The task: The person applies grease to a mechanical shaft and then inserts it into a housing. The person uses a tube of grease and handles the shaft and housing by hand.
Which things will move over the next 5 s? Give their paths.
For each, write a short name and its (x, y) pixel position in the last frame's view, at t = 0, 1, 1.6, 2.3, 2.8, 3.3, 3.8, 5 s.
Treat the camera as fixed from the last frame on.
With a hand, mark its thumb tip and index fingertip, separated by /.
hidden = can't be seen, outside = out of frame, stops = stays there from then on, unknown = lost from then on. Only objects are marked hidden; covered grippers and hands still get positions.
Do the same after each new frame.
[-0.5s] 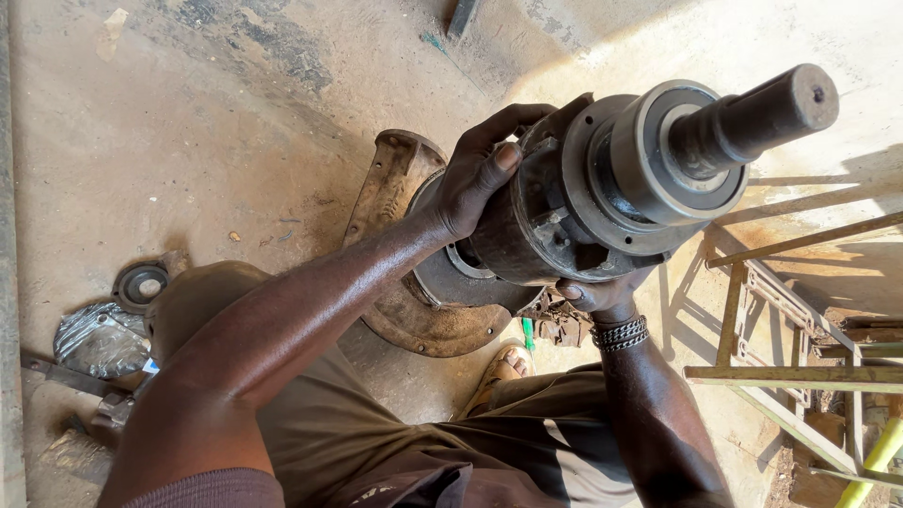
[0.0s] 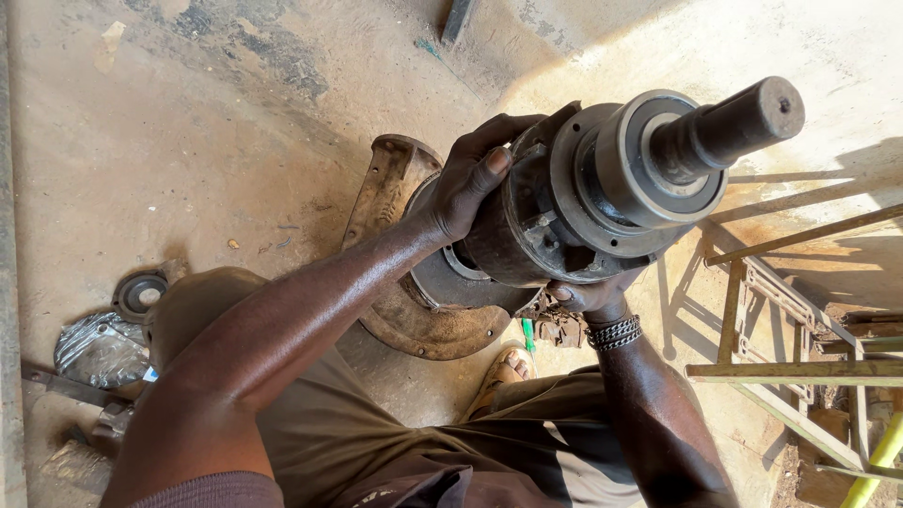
metal rotor shaft with bearing: (586, 195) (575, 186) (572, 189) (558, 187) (552, 182) (558, 186) (558, 183) (593, 191)
left hand: (500, 158)/(545, 120) (500, 135)/(548, 127) (499, 148)/(539, 122) (484, 128)/(536, 133) (479, 117)/(534, 120) (489, 145)/(528, 121) (481, 186)/(499, 124) (525, 136)/(537, 163)
right hand: (561, 286)/(595, 201) (549, 271)/(676, 217) (551, 279)/(588, 189) (566, 281)/(651, 222) (563, 269)/(636, 205) (598, 262)/(619, 188) (642, 230)/(606, 165) (646, 270)/(624, 209)

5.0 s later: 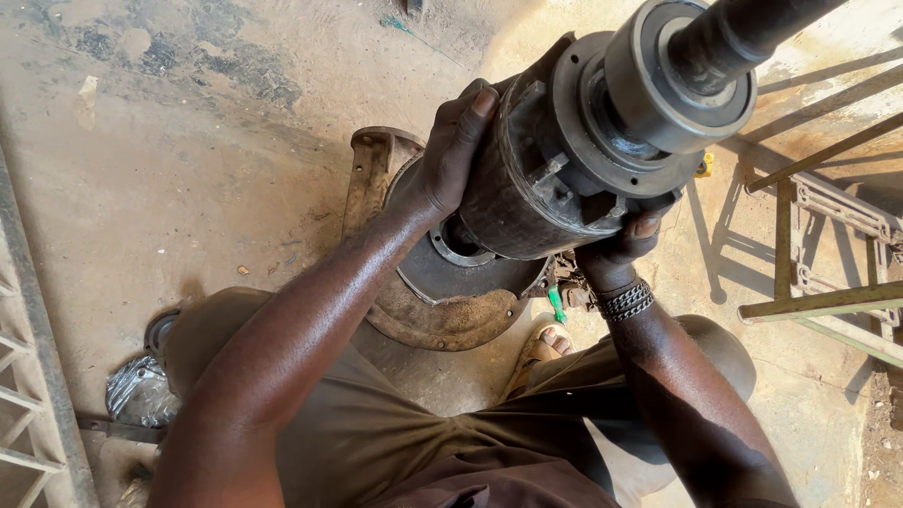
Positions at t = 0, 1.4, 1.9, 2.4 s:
metal rotor shaft with bearing: (586, 138) (553, 175) hidden hidden
left hand: (488, 94)/(514, 121) (424, 126)/(478, 130) (340, 130)/(370, 127) (263, 180)/(292, 170)

